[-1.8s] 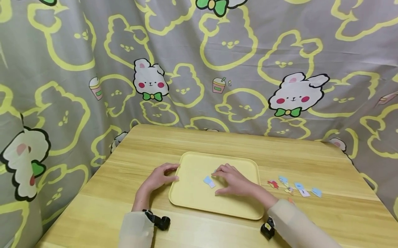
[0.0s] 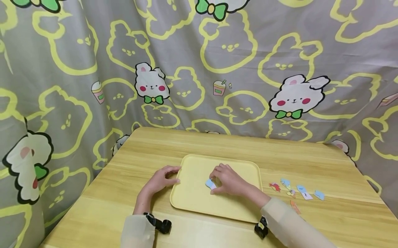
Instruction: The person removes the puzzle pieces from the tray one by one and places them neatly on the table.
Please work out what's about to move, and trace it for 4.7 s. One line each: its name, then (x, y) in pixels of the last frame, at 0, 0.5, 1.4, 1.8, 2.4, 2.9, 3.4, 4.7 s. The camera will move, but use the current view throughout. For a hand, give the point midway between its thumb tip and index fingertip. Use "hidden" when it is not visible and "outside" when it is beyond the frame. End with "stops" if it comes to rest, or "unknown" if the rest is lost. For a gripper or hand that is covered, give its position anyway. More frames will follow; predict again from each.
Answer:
light blue and white puzzle piece: (211, 185) (209, 182) (212, 176) (217, 176) (226, 179) (236, 181) (245, 184) (266, 188)
right hand: (210, 188) (209, 186) (213, 179) (217, 180) (227, 182) (236, 185) (246, 187) (267, 191)

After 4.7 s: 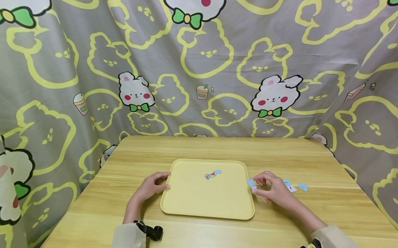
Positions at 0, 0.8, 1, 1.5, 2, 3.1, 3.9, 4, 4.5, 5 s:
light blue and white puzzle piece: (252, 185) (261, 186) (262, 186) (266, 188) (273, 189) (291, 197) (294, 200) stops
right hand: (254, 187) (262, 190) (264, 190) (268, 191) (276, 193) (293, 200) (295, 203) stops

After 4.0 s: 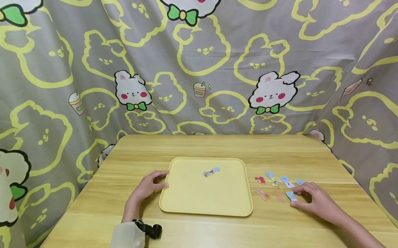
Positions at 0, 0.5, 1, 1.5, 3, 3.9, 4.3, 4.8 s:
right hand: (293, 200) (293, 200) (294, 199) (284, 192) (232, 178) (220, 174) (216, 174) (214, 175)

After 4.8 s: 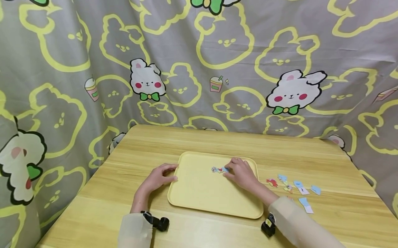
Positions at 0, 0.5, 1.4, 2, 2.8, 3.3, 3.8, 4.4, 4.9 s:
long multicolored cartoon puzzle piece: (221, 170) (221, 172) (222, 171) (222, 169) (229, 171) (234, 172) (241, 173) (250, 175) (259, 179)
right hand: (224, 173) (226, 174) (227, 173) (227, 173) (234, 175) (239, 177) (247, 178) (257, 181) (267, 184)

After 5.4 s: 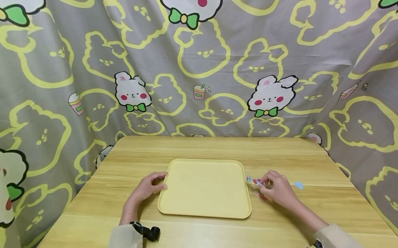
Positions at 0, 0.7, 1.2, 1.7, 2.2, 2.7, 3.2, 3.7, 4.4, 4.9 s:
long multicolored cartoon puzzle piece: (255, 182) (272, 185) (285, 189) (297, 193) (306, 197) (306, 198) stops
right hand: (262, 187) (280, 193) (293, 196) (306, 200) (316, 205) stops

